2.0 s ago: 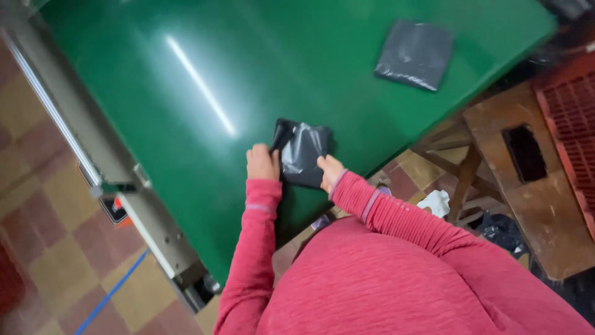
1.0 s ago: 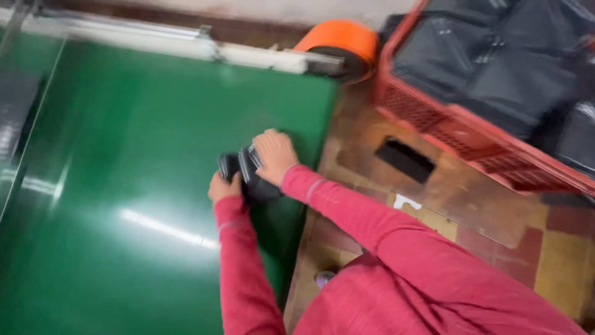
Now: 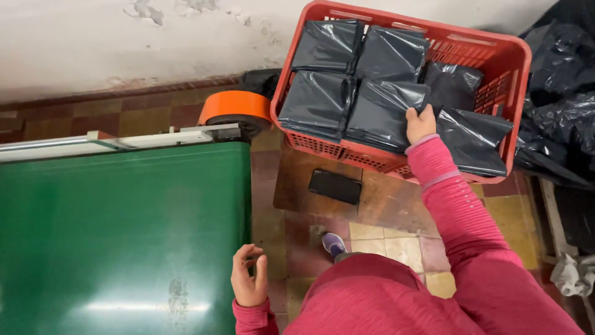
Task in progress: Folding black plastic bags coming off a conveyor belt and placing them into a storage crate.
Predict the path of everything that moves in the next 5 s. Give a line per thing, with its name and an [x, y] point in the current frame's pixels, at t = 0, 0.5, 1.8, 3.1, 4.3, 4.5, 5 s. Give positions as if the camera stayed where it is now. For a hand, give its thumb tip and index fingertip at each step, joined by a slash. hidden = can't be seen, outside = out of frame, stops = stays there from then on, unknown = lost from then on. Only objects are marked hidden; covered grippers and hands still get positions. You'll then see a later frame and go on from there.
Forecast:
black plastic bag: [387, 114] [353, 106] [395, 137] hidden hidden hidden hidden
black plastic bag: hidden hidden [49, 297] [120, 220] [151, 218] [171, 204] [185, 187]
left hand: [261, 257]/[250, 246] [259, 275]/[246, 266] [249, 321]/[214, 320] [66, 276]/[65, 281] [151, 270]/[149, 274] [122, 256]/[138, 252] [118, 253]/[117, 263]
right hand: [413, 106]/[423, 104] [319, 113]/[328, 80] [270, 236]/[265, 231] [70, 191]/[42, 186] [164, 255]/[135, 260] [180, 227]/[178, 225] [174, 202]/[172, 206]

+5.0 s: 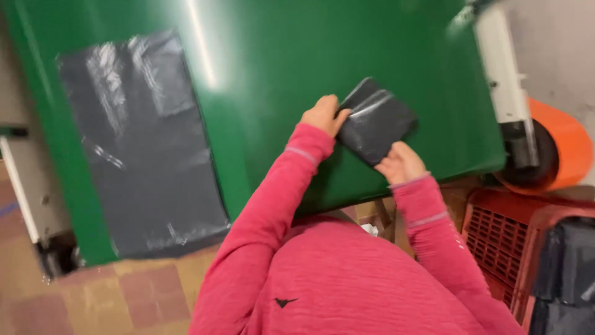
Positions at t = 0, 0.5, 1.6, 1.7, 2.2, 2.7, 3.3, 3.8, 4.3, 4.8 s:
black plastic bag: [376, 121] [421, 100] [421, 100] [421, 100] [421, 100] [421, 100] [421, 100] [421, 100] [421, 100] [370, 118]
black plastic bag: [144, 147] [144, 147] [121, 125] [100, 138] [123, 117] [124, 94] [103, 103] [152, 158] [180, 161] [399, 141]
left hand: [348, 110]/[333, 109] [176, 191]/[179, 191] [138, 192]/[128, 181] [130, 208]/[125, 194] [98, 119]/[96, 94] [101, 82]/[106, 79] [106, 129]/[91, 109] [166, 152]/[173, 161] [173, 147]/[161, 145] [365, 112]/[355, 107]
right hand: [398, 145]/[389, 140] [269, 203]/[266, 192] [233, 187]/[235, 177] [228, 203]/[235, 185] [224, 78]/[217, 86] [189, 63]/[192, 40] [211, 124]/[198, 116] [196, 189]/[183, 180] [228, 159]/[227, 160] [401, 142]/[429, 136]

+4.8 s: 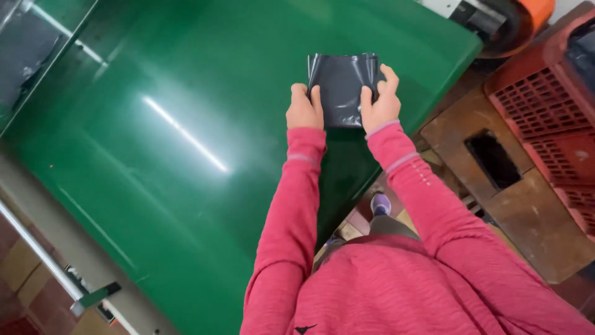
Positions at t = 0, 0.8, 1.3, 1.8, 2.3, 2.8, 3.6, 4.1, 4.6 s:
black plastic bag: [342, 93] [385, 115] outside outside hidden hidden hidden hidden hidden
black plastic bag: [342, 89] [357, 117] outside outside hidden hidden hidden hidden hidden
black plastic bag: hidden hidden hidden hidden [337, 3] [337, 3] [368, 65] [355, 20] [360, 32]
left hand: [314, 90]/[304, 92] [338, 109]/[322, 102] [518, 137]/[523, 117] [438, 176]/[435, 172] [459, 167]/[453, 152] [394, 164]/[393, 144] [319, 71]/[314, 83] [332, 41]/[317, 40] [299, 98]/[319, 79]
right hand: [363, 90]/[382, 68] [376, 109]/[392, 64] outside outside [535, 167]/[519, 157] [436, 144]/[433, 131] [408, 28]/[411, 9] [353, 3]/outside [403, 23]/[394, 23]

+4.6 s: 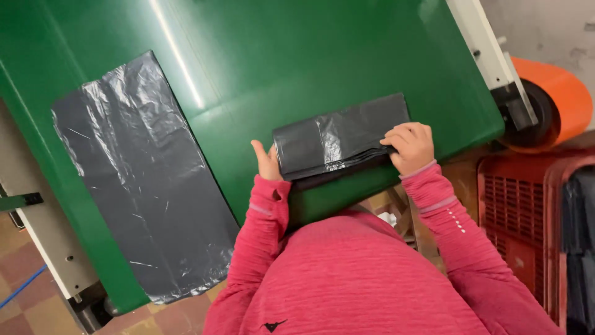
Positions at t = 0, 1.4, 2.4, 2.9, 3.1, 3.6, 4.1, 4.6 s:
black plastic bag: [342, 138] [364, 191] [361, 168] stops
black plastic bag: [144, 177] [144, 177] [153, 177] [125, 225] [103, 221] [158, 135] [133, 139] [129, 164]
left hand: [255, 141]/[290, 130] [333, 183]/[321, 176] [160, 237]/[167, 240] [134, 294]/[122, 283] [103, 274]/[95, 266] [106, 101]/[96, 94] [90, 119]/[135, 116] [135, 194]/[108, 169]
right hand: [394, 146]/[385, 142] [396, 219]/[386, 215] [243, 212]/[251, 206] [252, 257]/[250, 250] [267, 232]/[256, 235] [201, 73]/[210, 70] [178, 112]/[167, 103] [213, 170]/[202, 166]

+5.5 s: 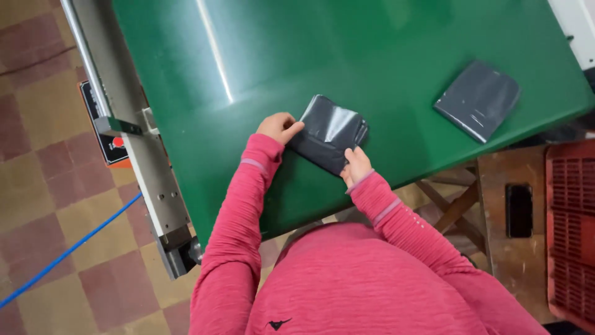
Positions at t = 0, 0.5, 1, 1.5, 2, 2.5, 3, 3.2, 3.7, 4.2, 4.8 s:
black plastic bag: [477, 100] [477, 100] [461, 91] [456, 105] [557, 156] [538, 269] [580, 278] [580, 278] hidden hidden hidden
black plastic bag: [329, 134] [423, 125] [482, 84] [458, 104] [553, 153] [539, 268] [570, 271] [570, 271] hidden hidden hidden
black plastic bag: hidden hidden hidden hidden hidden hidden outside outside [571, 91] [458, 19] outside
left hand: [298, 120]/[295, 125] [382, 130]/[370, 126] [433, 75]/[417, 67] [413, 91]/[418, 75] [488, 145]/[502, 126] [460, 229]/[461, 221] [430, 233]/[433, 214] [433, 208]/[438, 185] [475, 177]/[483, 168] [354, 58]/[345, 58] [398, 43]/[387, 29]
right hand: [345, 150]/[342, 144] [403, 138]/[419, 126] [463, 97]/[490, 80] [431, 98]/[453, 55] [490, 147]/[512, 119] [536, 279]/[553, 283] [492, 193]/[489, 185] [481, 180]/[473, 170] [506, 197]/[523, 182] [448, 51]/[457, 40] outside

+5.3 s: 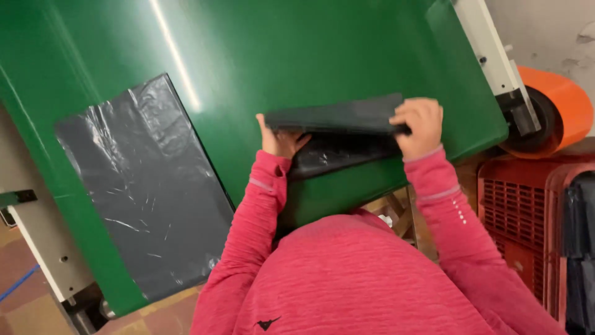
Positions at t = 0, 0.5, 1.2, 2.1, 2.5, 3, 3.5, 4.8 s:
black plastic bag: [337, 130] [349, 136] [342, 139] [332, 151] stops
black plastic bag: [144, 186] [144, 186] [144, 186] [144, 186] [121, 200] [127, 183] [122, 156] [172, 171]
left hand: [262, 115]/[298, 113] [310, 171]/[300, 150] [311, 114]/[319, 144] [148, 255]/[149, 255] [102, 275]/[106, 273] [55, 191]/[66, 192] [81, 158]/[54, 142] [151, 180]/[160, 182]
right hand: [396, 124]/[394, 121] [395, 149]/[389, 136] [348, 168]/[345, 160] [251, 236]/[248, 227] [223, 251]/[225, 238] [201, 153]/[191, 156] [160, 108]/[155, 79] [198, 203]/[189, 199]

